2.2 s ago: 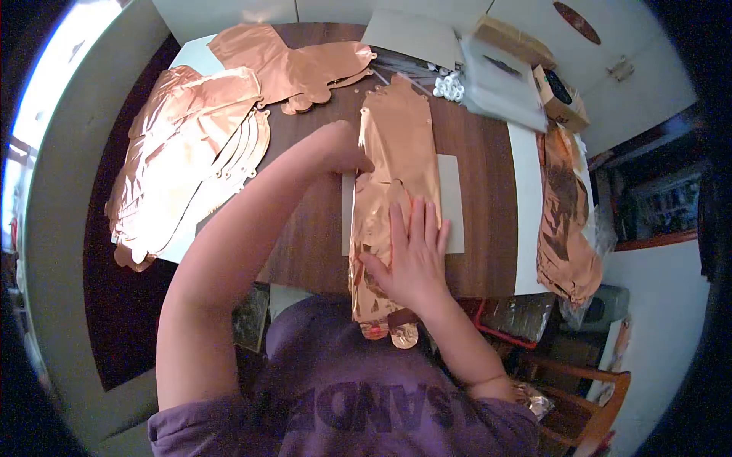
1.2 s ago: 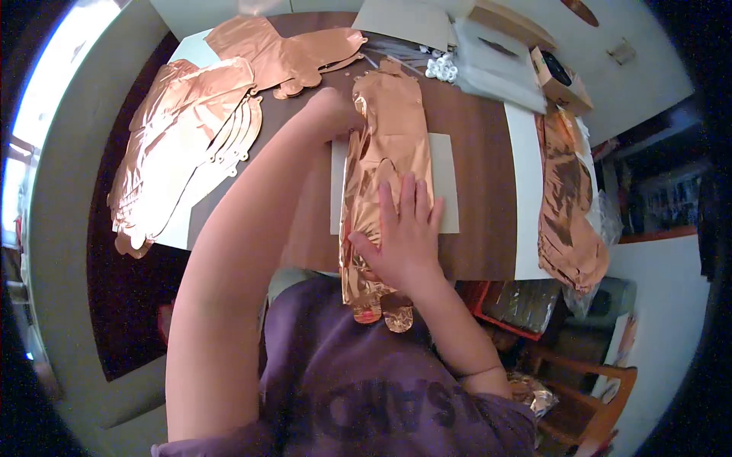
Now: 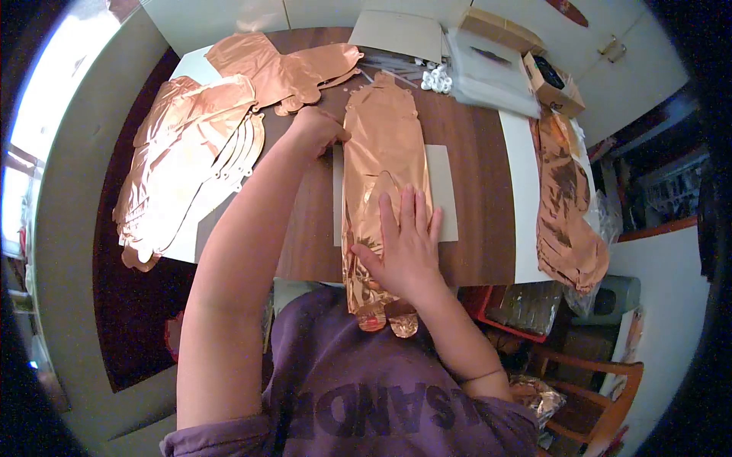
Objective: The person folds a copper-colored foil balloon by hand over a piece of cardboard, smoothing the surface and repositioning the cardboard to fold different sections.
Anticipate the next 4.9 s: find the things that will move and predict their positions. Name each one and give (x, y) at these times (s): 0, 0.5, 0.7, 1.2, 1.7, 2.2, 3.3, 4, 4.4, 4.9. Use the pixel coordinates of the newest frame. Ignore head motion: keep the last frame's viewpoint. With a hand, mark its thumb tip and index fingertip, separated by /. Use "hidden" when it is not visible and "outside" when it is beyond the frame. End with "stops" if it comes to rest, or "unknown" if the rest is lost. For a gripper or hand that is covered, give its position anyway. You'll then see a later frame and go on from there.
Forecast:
copper foil balloon: (387, 181) (386, 177) (387, 179) (386, 177) (386, 175) (387, 175) (389, 189) (390, 197) (390, 219) (392, 221)
left hand: (347, 142)/(343, 132) (347, 141)/(339, 135) (347, 143)/(338, 135) (340, 127)/(331, 125) (341, 165)/(344, 151) (346, 127)/(343, 111) (360, 212)/(362, 176) (364, 245)/(371, 193) (357, 289)/(364, 244) (350, 296)/(359, 252)
right hand: (356, 247)/(389, 193) (351, 238)/(372, 189) (333, 228)/(346, 184) (334, 230)/(343, 184) (331, 229)/(346, 186) (334, 230)/(343, 187) (400, 221)/(421, 174) (419, 248)/(427, 206) (411, 284)/(424, 240) (412, 292)/(421, 254)

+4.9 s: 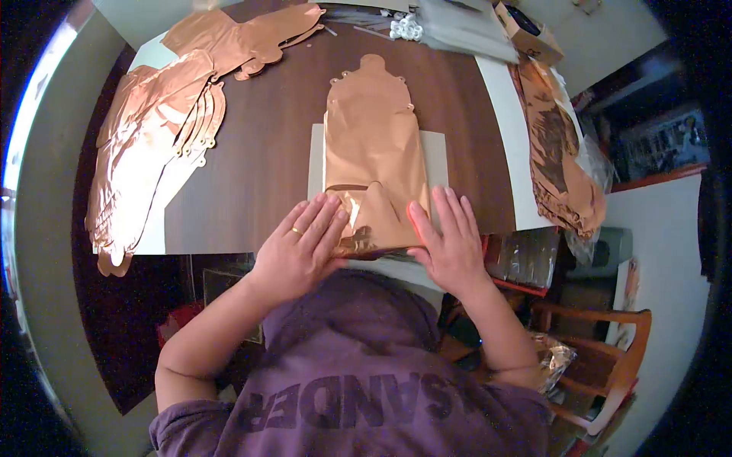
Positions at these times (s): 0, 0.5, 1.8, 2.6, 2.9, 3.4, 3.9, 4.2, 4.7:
copper foil balloon: (375, 171) (371, 170) (372, 165) (375, 173) (388, 91) (380, 136) (384, 121) (386, 132) (383, 129)
grey cardboard sheet: (377, 185) (377, 185) (376, 183) (377, 194) (388, 97) (382, 157) (389, 157) stops
left hand: (339, 264)/(342, 210) (339, 256)/(345, 213) (334, 249)/(341, 225) (328, 253)/(339, 236) (302, 144)/(325, 114) (325, 224)/(348, 195) (389, 214)/(418, 176) (371, 101)/(387, 66) (395, 242)/(391, 179)
right hand: (408, 251)/(412, 205) (410, 248)/(414, 198) (409, 245)/(409, 214) (425, 245)/(421, 226) (481, 163)/(479, 128) (434, 217)/(429, 184) (350, 270)/(345, 215) (351, 266)/(344, 209) (453, 138)/(459, 143)

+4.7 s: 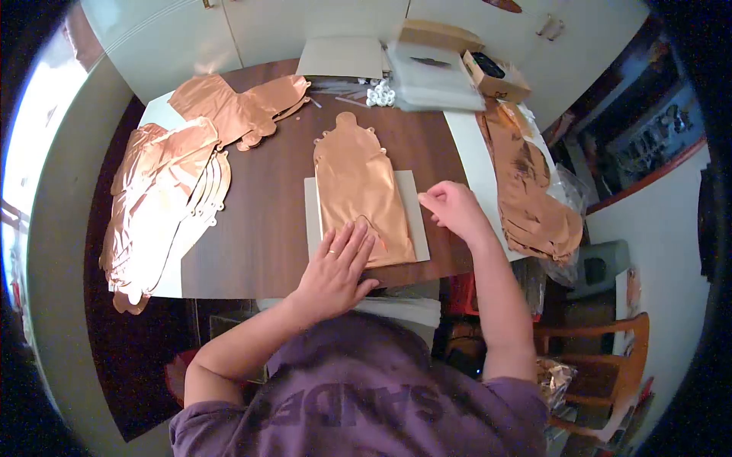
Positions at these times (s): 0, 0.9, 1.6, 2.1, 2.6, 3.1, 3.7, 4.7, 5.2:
copper foil balloon: (359, 194) (347, 217) (325, 172) (357, 197) (354, 194) (362, 188) (363, 188) (369, 190) (377, 194)
grey cardboard sheet: (366, 219) (445, 189) (376, 242) (383, 240) stops
left hand: (375, 286)/(368, 235) (338, 287)/(348, 261) (316, 233)/(317, 200) (341, 266)/(359, 241) (341, 265)/(365, 241) (310, 229)/(304, 202) (324, 205)/(327, 198) (335, 211)/(319, 184) (340, 212)/(325, 184)
right hand: (420, 195)/(427, 197) (493, 180)/(492, 187) (436, 222)/(436, 228) (419, 247)/(421, 252) (400, 223)/(392, 234) (400, 217)/(401, 225) (404, 217)/(407, 222) (406, 249)/(414, 258) (416, 252)/(424, 265)

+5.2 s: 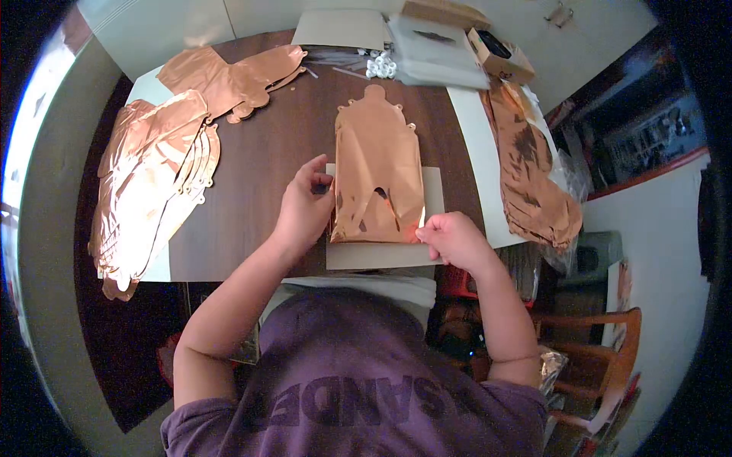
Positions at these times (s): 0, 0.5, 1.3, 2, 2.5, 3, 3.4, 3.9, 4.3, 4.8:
left hand: (337, 188)/(322, 158) (341, 202)/(325, 154) (342, 201)/(326, 155) (346, 199)/(325, 158) (331, 257)/(322, 240) (342, 245)/(333, 238) (341, 242)/(327, 240) (341, 235)/(324, 245) (343, 234)/(323, 239) (365, 285)/(367, 224)
right hand: (417, 232)/(424, 245) (420, 234)/(430, 246) (422, 244)/(431, 251) stops

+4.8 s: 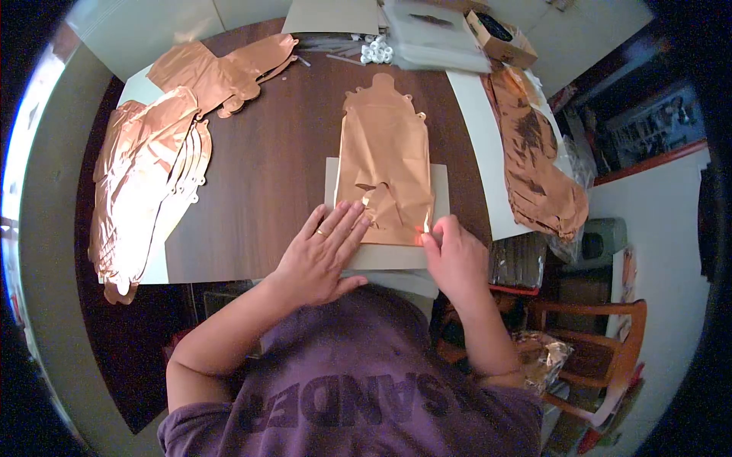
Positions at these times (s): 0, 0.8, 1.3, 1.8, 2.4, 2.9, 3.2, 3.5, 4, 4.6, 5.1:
copper foil balloon: (384, 165) (386, 161) (385, 161) (381, 162) (370, 161) (363, 147) (376, 120) (422, 51) (337, 140) (349, 154) (356, 160)
grey cardboard sheet: (387, 214) (387, 214) (387, 214) (387, 214) (387, 214) (387, 214) (383, 212) (306, 166) (269, 185) (243, 194) (243, 194)
left hand: (365, 281)/(365, 217) (357, 233)/(345, 173) (376, 129)/(375, 90) (376, 244)/(382, 191) (378, 252)/(387, 193) (363, 236)/(361, 180) (344, 260)/(351, 231) (274, 209)/(278, 184) (278, 209)/(277, 192) (343, 221)/(331, 169) (349, 229)/(338, 175)
right hand: (426, 239)/(438, 232) (359, 271)/(373, 216) (360, 272)/(371, 218) (419, 258)/(428, 236) (432, 217)/(428, 217) (402, 231)/(414, 211) (431, 130)/(432, 128) (432, 97)/(428, 87) (312, 214)/(318, 189) (395, 175)/(410, 158) (394, 163)/(399, 171)

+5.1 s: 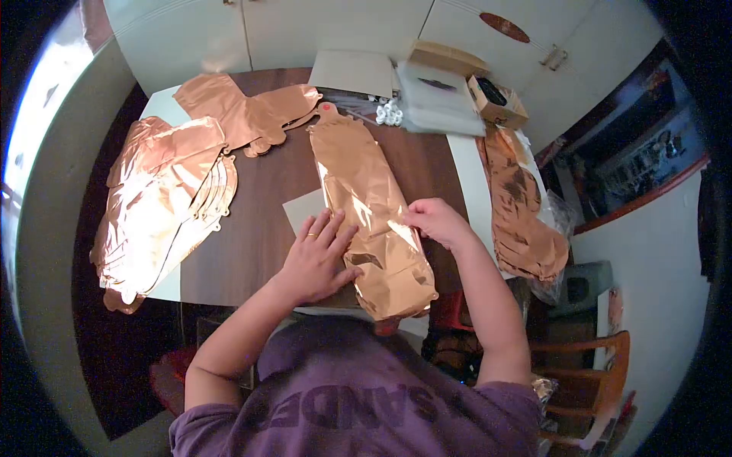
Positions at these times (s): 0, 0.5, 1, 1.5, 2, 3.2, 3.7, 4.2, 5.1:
left hand: (359, 270)/(353, 224) (337, 260)/(329, 219) (343, 258)/(331, 216) (349, 255)/(336, 210) (352, 264)/(342, 215) unknown
right hand: (400, 216)/(402, 224) (401, 223)/(406, 229) (401, 228)/(410, 226) (381, 216)/(387, 209) (380, 144)/(388, 148) (387, 154)/(398, 153) (391, 183)/(405, 154) (386, 208)/(395, 178) (342, 292)/(342, 261)

